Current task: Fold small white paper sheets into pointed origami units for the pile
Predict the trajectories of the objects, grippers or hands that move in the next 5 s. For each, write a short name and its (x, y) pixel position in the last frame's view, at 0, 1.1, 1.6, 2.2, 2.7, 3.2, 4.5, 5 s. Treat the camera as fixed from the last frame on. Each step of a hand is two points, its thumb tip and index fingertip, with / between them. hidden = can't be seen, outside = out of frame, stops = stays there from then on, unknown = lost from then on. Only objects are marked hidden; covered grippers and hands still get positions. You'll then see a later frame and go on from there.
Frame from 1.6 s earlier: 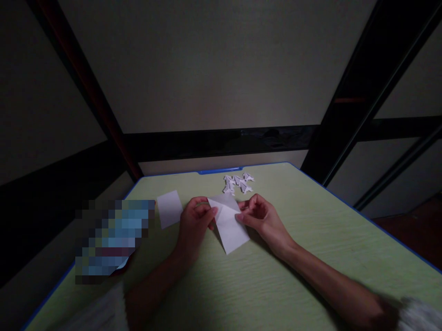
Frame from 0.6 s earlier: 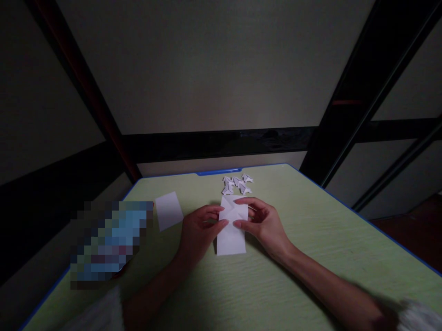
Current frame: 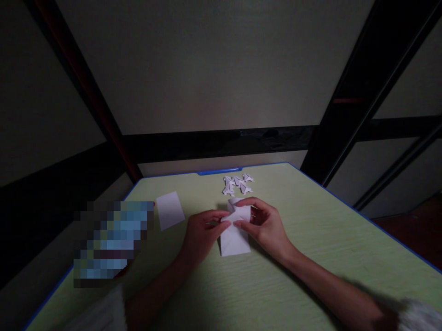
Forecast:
white creased paper sheet: (235, 229) (229, 231) (225, 227) (230, 228) (225, 244) (221, 226) (234, 235) (226, 234)
left hand: (231, 222)/(231, 214) (228, 218)/(223, 211) (223, 214)/(218, 210) (227, 217)/(223, 210) (234, 222)/(226, 217) (224, 208)/(234, 213) (231, 224)/(229, 224) (223, 217)/(225, 214)
right hand: (235, 224)/(237, 207) (234, 226)/(233, 202) (233, 222)/(238, 202) (234, 218)/(240, 216) (235, 220)/(242, 216) (241, 213)/(252, 210) (239, 217)/(241, 212) (243, 213)/(241, 211)

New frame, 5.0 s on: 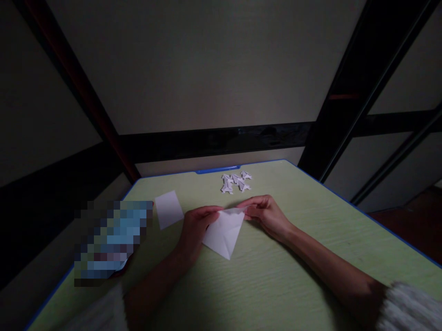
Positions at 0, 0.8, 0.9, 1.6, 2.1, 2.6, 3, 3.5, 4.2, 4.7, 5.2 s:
white creased paper sheet: (225, 231) (230, 224) (232, 226) (231, 236) (228, 242) (229, 243) (228, 238) (226, 237) (227, 239) (231, 244) (231, 246)
left hand: (222, 215)/(223, 211) (225, 215)/(224, 206) (226, 218)/(227, 208) (230, 219)/(228, 219) (229, 220)/(226, 224) (228, 215)/(228, 227) (230, 221)/(232, 216) (222, 218)/(227, 212) (229, 217)/(229, 224) (232, 222)/(229, 232) (231, 221)/(227, 233)
right hand: (241, 210)/(240, 208) (232, 211)/(230, 215) (233, 211)/(230, 216) (230, 218)/(230, 227) (228, 227)/(230, 221) (227, 221)/(233, 217) (232, 218)/(228, 208) (237, 215)/(230, 218) (234, 212)/(236, 216) (233, 218)/(238, 222) (235, 210)/(242, 220)

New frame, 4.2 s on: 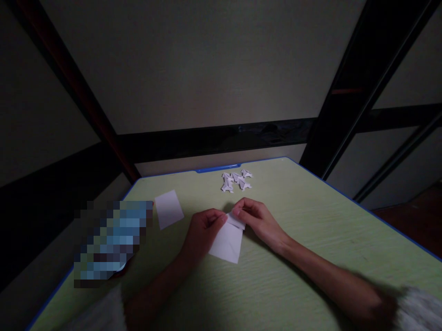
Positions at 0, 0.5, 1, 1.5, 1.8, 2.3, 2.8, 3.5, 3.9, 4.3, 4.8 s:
white creased paper sheet: (228, 239) (232, 244) (231, 246) (230, 245) (229, 245) (230, 250) (229, 247) (225, 240) (229, 253) (228, 250) (226, 247)
left hand: (229, 216)/(230, 224) (232, 221)/(230, 231) (231, 220)/(228, 232) (232, 218)/(229, 228) (232, 219)/(228, 229) (236, 218)/(231, 232) (235, 217)/(230, 228) (230, 213)/(225, 223) (234, 218)/(231, 233) (234, 219)/(229, 233) (232, 216)/(225, 231)
right hand: (234, 211)/(236, 215) (233, 217)/(239, 221) (235, 210)/(242, 220) (238, 213)/(240, 217) (236, 216)/(235, 216) (234, 218)/(233, 217) (234, 215)/(243, 226) (233, 215)/(241, 232) (235, 212)/(244, 230) (234, 216)/(244, 234) (232, 217)/(243, 235)

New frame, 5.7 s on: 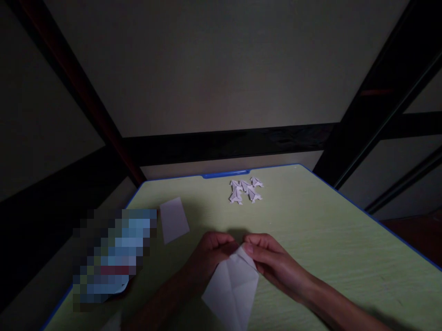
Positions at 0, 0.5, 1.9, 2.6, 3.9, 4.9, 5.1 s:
white creased paper sheet: (233, 288) (233, 280) (244, 272) (244, 276) (243, 234) (242, 245) (243, 245)
left hand: (243, 242)/(234, 257) (241, 239)/(235, 254) (240, 239)/(236, 247) (237, 239)/(232, 253) (234, 234)/(233, 242) (230, 237)/(237, 236) (231, 241)/(238, 243)
right hand: (243, 246)/(251, 264) (242, 240)/(251, 261) (242, 240)/(247, 256) (238, 243)/(252, 259) (235, 246)/(240, 255) (250, 236)/(243, 230) (250, 239)/(247, 237)

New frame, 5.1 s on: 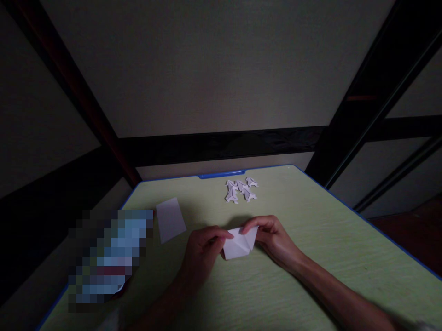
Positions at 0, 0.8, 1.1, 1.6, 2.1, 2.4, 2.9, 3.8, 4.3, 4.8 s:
left hand: (227, 238)/(233, 240) (233, 236)/(232, 244) (234, 238)/(235, 245) (238, 243)/(240, 245) (231, 235)/(233, 238) (230, 236)/(233, 239) (229, 234)/(232, 235) (234, 237)/(234, 248) (238, 238)/(234, 251) (235, 235)/(232, 248)
right hand: (246, 236)/(243, 234) (240, 241)/(238, 231) (237, 244)/(239, 236) (235, 236)/(242, 237) (238, 239)/(234, 229) (241, 246)/(229, 236) (240, 244)/(227, 235) (246, 229)/(242, 230) (243, 239)/(240, 235) (239, 234)/(246, 246)

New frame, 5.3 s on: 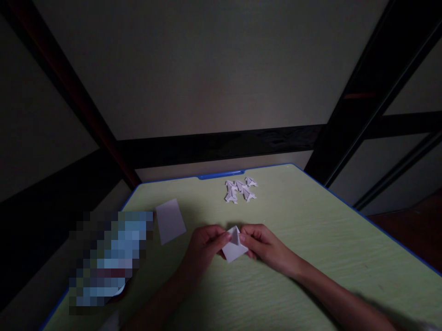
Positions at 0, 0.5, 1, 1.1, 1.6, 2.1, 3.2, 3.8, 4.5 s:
white creased paper sheet: (234, 245) (230, 246) (230, 252) (230, 252) (232, 240) (230, 236) (233, 242) stops
right hand: (238, 235)/(248, 252) (234, 240)/(240, 248) (232, 246)/(238, 253) (232, 244)/(238, 252) (236, 234)/(242, 248) (235, 240)/(242, 244) (237, 234)/(239, 238) stops

